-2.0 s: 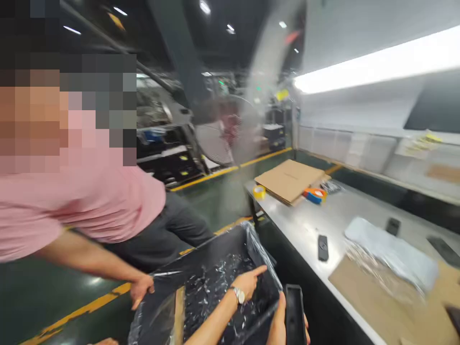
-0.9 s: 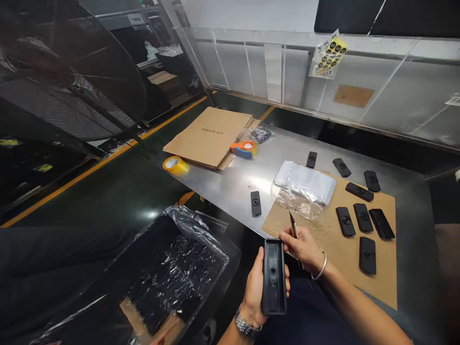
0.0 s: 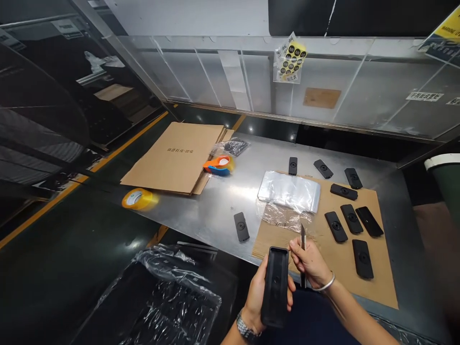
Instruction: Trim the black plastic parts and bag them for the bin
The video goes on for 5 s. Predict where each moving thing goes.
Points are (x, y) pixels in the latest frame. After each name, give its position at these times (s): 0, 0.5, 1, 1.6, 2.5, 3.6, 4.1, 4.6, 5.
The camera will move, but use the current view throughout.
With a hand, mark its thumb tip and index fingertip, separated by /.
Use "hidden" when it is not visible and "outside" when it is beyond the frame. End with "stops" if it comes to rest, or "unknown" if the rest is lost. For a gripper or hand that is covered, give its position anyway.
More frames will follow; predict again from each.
black plastic shell: (275, 287) (277, 281) (271, 258) (271, 244) (270, 236) (270, 236) (270, 236) (270, 236) (271, 246)
cream-handled craft knife: (303, 251) (311, 253) (293, 247) stops
small clear plastic bag: hidden hidden hidden hidden (287, 208) (261, 242) (247, 259) (232, 277) (237, 265)
left hand: (269, 255)/(294, 289) (266, 252)/(293, 283) (267, 242)/(276, 247) (266, 236)/(263, 231) (295, 198)/(298, 199) (222, 250)/(230, 244) unknown
right hand: (290, 239)/(289, 250) (298, 243)/(293, 251) (287, 244)/(288, 244) (293, 212)/(294, 208) (296, 214)/(295, 220) (266, 226)/(267, 221) unknown

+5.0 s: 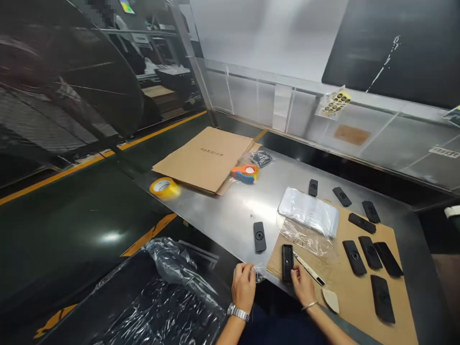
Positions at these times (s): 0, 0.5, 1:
black plastic shell: (287, 264) (295, 267) (293, 301)
small clear plastic bag: (258, 274) (274, 246) (284, 264)
left hand: (254, 269)/(255, 266) (270, 244)/(269, 241) (287, 269)/(285, 267)
right hand: (288, 269)/(289, 270) (299, 273)/(297, 278) (298, 301)/(298, 312)

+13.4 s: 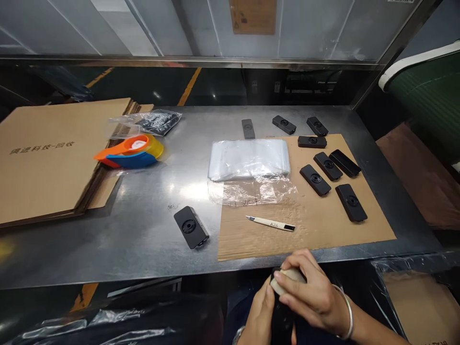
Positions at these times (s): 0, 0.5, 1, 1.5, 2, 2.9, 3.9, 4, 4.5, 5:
black plastic shell: (282, 311) (280, 303) (282, 295) (284, 276) (285, 278) (233, 261) (215, 259) (214, 259) (211, 263) (203, 269)
cream-handled craft knife: (271, 223) (271, 223) (271, 223) (271, 223) (271, 223) (264, 223) (252, 295) (252, 294) (252, 298) (254, 292)
beige wedge-shaped pad: (289, 281) (300, 276) (304, 260) (327, 223) stops
left hand: (274, 286)/(291, 274) (266, 299)/(284, 268) (269, 279)/(289, 260) (285, 290)/(279, 255) (293, 288)/(278, 251) (225, 249)/(241, 247) (192, 257)/(226, 243) (190, 259)/(225, 243) (184, 271)/(221, 247) (172, 288)/(208, 251)
right hand: (292, 300)/(277, 280) (300, 275)/(290, 276) (308, 262)/(296, 247) (310, 249)/(303, 231) (296, 271)/(293, 270) (262, 222)/(263, 223) (248, 293)/(261, 313) (247, 295)/(261, 313) (245, 299)/(260, 317) (257, 299)/(249, 285)

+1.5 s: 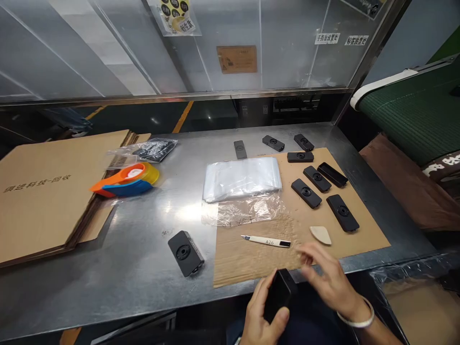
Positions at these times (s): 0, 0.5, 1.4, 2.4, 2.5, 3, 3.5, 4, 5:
black plastic shell: (280, 296) (279, 298) (227, 285) (207, 285) (206, 285) (203, 290) (195, 297) (184, 310) (204, 293)
cream-handled craft knife: (266, 241) (266, 241) (259, 241) (247, 321) (248, 320) (247, 324) (249, 317) (244, 328) (260, 296)
left hand: (281, 311)/(274, 274) (288, 308)/(271, 270) (218, 273)/(234, 269) (184, 286)/(219, 266) (182, 288)/(218, 267) (175, 302)/(214, 271) (163, 322)/(201, 277) outside/(197, 286) (180, 299)/(206, 275)
right hand: (302, 264)/(295, 246) (289, 289)/(287, 288) (256, 240)/(257, 241) (241, 319)/(256, 341) (241, 321)/(257, 340) (239, 326)/(256, 344) (252, 324)/(244, 310) (258, 326)/(242, 308) (262, 303)/(252, 282)

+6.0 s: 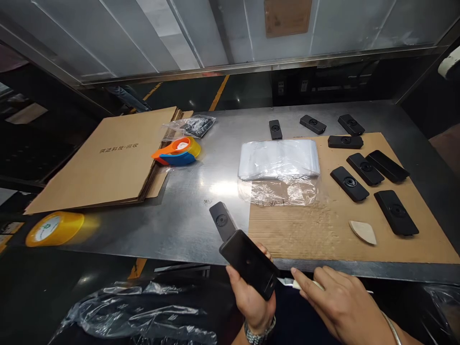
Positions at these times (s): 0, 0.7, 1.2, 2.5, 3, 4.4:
black plastic shell: (249, 265) (257, 261) (259, 262) (303, 296) (298, 287) (302, 269)
cream-handled craft knife: (303, 286) (306, 282) (305, 283) (314, 247) (324, 241) (329, 251)
left hand: (229, 267)/(253, 246) (237, 253)/(261, 243) (243, 256)/(265, 246) (292, 261)/(315, 289) (291, 259)/(311, 277) (306, 282)/(300, 246)
right hand: (307, 290)/(294, 271) (311, 285)/(302, 277) (308, 286)/(309, 292) (304, 248)/(315, 263) (307, 249)/(307, 244) (316, 254)/(309, 241)

